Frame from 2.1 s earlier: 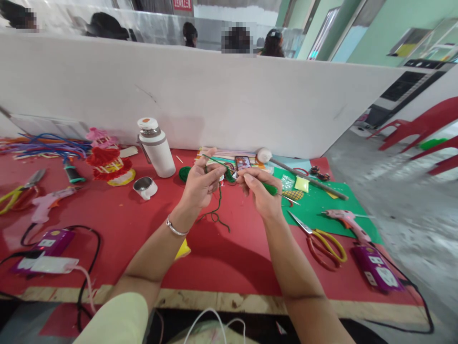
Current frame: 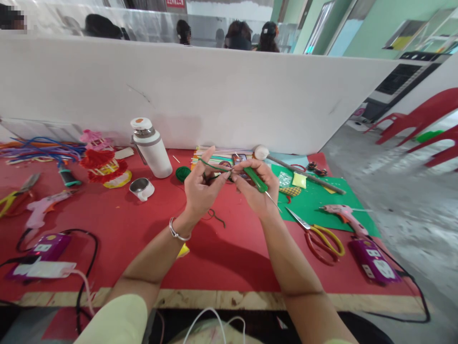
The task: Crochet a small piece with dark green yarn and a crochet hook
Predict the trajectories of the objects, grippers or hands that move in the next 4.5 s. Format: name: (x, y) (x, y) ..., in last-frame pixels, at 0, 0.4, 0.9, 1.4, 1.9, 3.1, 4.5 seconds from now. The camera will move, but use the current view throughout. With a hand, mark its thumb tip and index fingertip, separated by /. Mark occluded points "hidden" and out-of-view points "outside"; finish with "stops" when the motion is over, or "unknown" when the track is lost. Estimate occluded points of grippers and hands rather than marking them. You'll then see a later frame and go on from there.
left hand: (229, 174)/(216, 148) (225, 172)/(212, 148) (228, 175)/(217, 150) (222, 167)/(212, 145) (222, 170)/(219, 149) (227, 171)/(222, 153) (224, 169)/(215, 151)
right hand: (232, 174)/(239, 168) (232, 174)/(239, 168) (230, 177)/(237, 170) (255, 167)/(245, 170) (255, 169)/(245, 171) (251, 169)/(240, 170) (253, 165)/(245, 168)

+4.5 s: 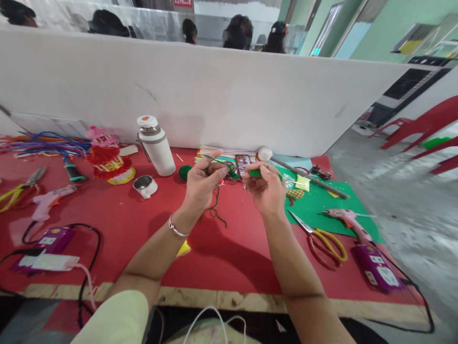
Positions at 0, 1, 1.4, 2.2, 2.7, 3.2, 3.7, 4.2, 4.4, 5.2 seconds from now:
green-handled crochet hook: (260, 174) (258, 174) (255, 170) (260, 176) (259, 174) (248, 183) (246, 184) (251, 185) (257, 186) (256, 187)
left hand: (230, 169)/(222, 151) (235, 174)/(227, 152) (231, 172)/(225, 154) (228, 167)/(217, 149) (229, 169)/(219, 148) (232, 172)/(204, 139) (228, 167)/(211, 142) (232, 170)/(219, 148) (233, 168)/(217, 145) (231, 169)/(227, 158)
right hand: (259, 166)/(250, 169) (257, 166)/(248, 169) (257, 167)/(250, 163) (257, 173)/(250, 171) (256, 170)/(249, 167) (246, 172)/(229, 167) (227, 182)/(235, 172) (238, 176)/(233, 187) (243, 169)/(232, 185) (245, 170)/(233, 183)

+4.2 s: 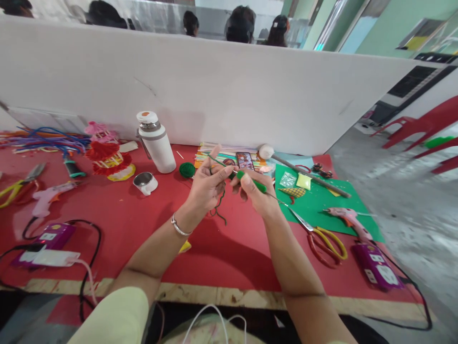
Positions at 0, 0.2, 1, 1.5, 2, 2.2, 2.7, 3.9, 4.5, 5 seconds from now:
green-handled crochet hook: (253, 183) (260, 183) (259, 185) (260, 180) (263, 182) (264, 182) (262, 186) (258, 193) (258, 185) (258, 185)
dark green crocheted yarn piece: (235, 173) (235, 172) (233, 170) (233, 179) (234, 180) (234, 180) (232, 178) (229, 177) (229, 181) (233, 175)
left hand: (234, 167)/(221, 144) (235, 165)/(219, 141) (233, 166)/(228, 155) (231, 183)/(230, 152) (229, 181)/(229, 152) (229, 182)/(229, 151) (227, 178)/(225, 147) (225, 177)/(223, 153) (229, 180)/(230, 153) (231, 173)/(219, 140)
right hand: (240, 173)/(234, 185) (245, 167)/(234, 183) (247, 167)/(234, 181) (248, 170)/(242, 182) (247, 174)/(239, 184) (247, 174)/(239, 184) (243, 173)/(237, 188) (240, 188)/(231, 185) (244, 177)/(233, 188) (245, 169)/(235, 185)

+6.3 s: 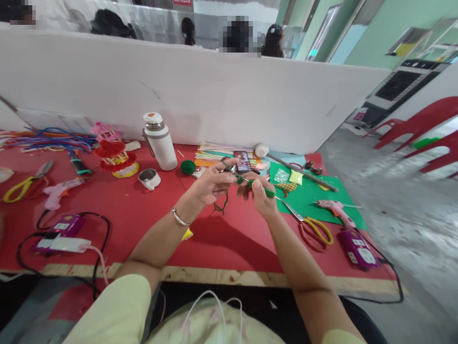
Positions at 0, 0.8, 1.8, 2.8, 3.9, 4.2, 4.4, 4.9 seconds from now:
green-handled crochet hook: (262, 189) (276, 216) hidden (260, 219) (267, 230) (266, 233) (267, 233) (271, 241)
dark green crocheted yarn piece: (240, 180) (250, 208) (247, 198) (245, 198) (238, 215) stops
left hand: (238, 180)/(243, 160) (246, 204)/(254, 185) (250, 197)/(246, 193) (247, 199)/(236, 167) (239, 217)/(246, 184) (239, 220)/(249, 188) (239, 219)/(250, 191) (238, 219)/(250, 192)
right hand: (253, 181)/(240, 187) (259, 214)/(254, 205) unknown

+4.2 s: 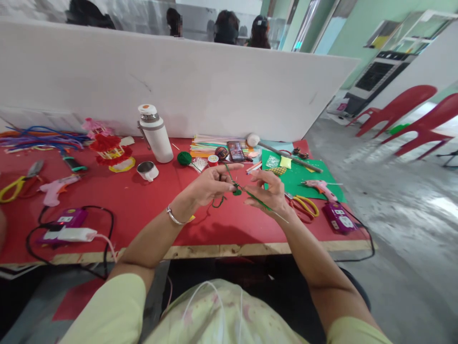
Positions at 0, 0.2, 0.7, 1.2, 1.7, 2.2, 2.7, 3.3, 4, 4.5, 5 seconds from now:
green-handled crochet hook: (260, 202) (261, 202) (265, 208) (278, 202) (261, 192) (262, 193) (266, 198) (275, 196) (262, 190) (256, 188) (262, 183)
dark green crocheted yarn piece: (237, 190) (237, 191) (237, 190) (234, 195) (242, 182) (242, 182) (235, 199) (232, 202) (244, 183) (243, 179) (245, 183)
left hand: (238, 190)/(244, 166) (237, 189)/(245, 168) (237, 189)/(245, 168) (237, 192)/(248, 178) (244, 180)/(243, 173) (241, 182)/(243, 167) (235, 195)/(242, 187) (232, 198)/(239, 194) (243, 180)/(241, 171) (241, 178)/(241, 174) (237, 184)/(241, 175)
right hand: (243, 202)/(242, 191) (242, 201)/(244, 191) (245, 201)/(248, 195) (259, 203)/(251, 200) (251, 182)/(239, 187) (257, 183)/(242, 186) (250, 204)/(241, 193) (257, 201)/(249, 199) (253, 180)/(242, 187) (251, 176)/(241, 179) (255, 174)/(248, 186)

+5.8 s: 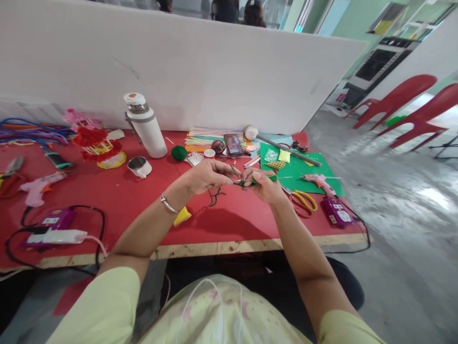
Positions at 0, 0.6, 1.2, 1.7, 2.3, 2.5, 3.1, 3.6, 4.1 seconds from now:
green-handled crochet hook: (263, 174) (268, 178) (269, 180) (258, 195) (252, 200) (253, 200) (267, 199) (275, 189) (264, 193)
dark green crocheted yarn piece: (243, 183) (244, 184) (245, 184) (241, 179) (241, 181) (234, 183) (239, 191) (248, 191) (247, 184)
left hand: (234, 184)/(240, 176) (233, 185)/(239, 177) (232, 184)/(238, 175) (235, 176)/(235, 169) (238, 177)/(237, 166) (230, 184)/(235, 175) (232, 186)/(236, 181) (240, 187)/(244, 180) (243, 181)/(244, 170)
right hand: (252, 174)/(246, 184) (252, 176)/(247, 186) (251, 176)/(244, 186) (245, 185)/(238, 185) (237, 192)/(238, 182) (235, 201)/(234, 190) (249, 199)/(239, 195) (260, 185)/(247, 192) (257, 181)/(244, 189)

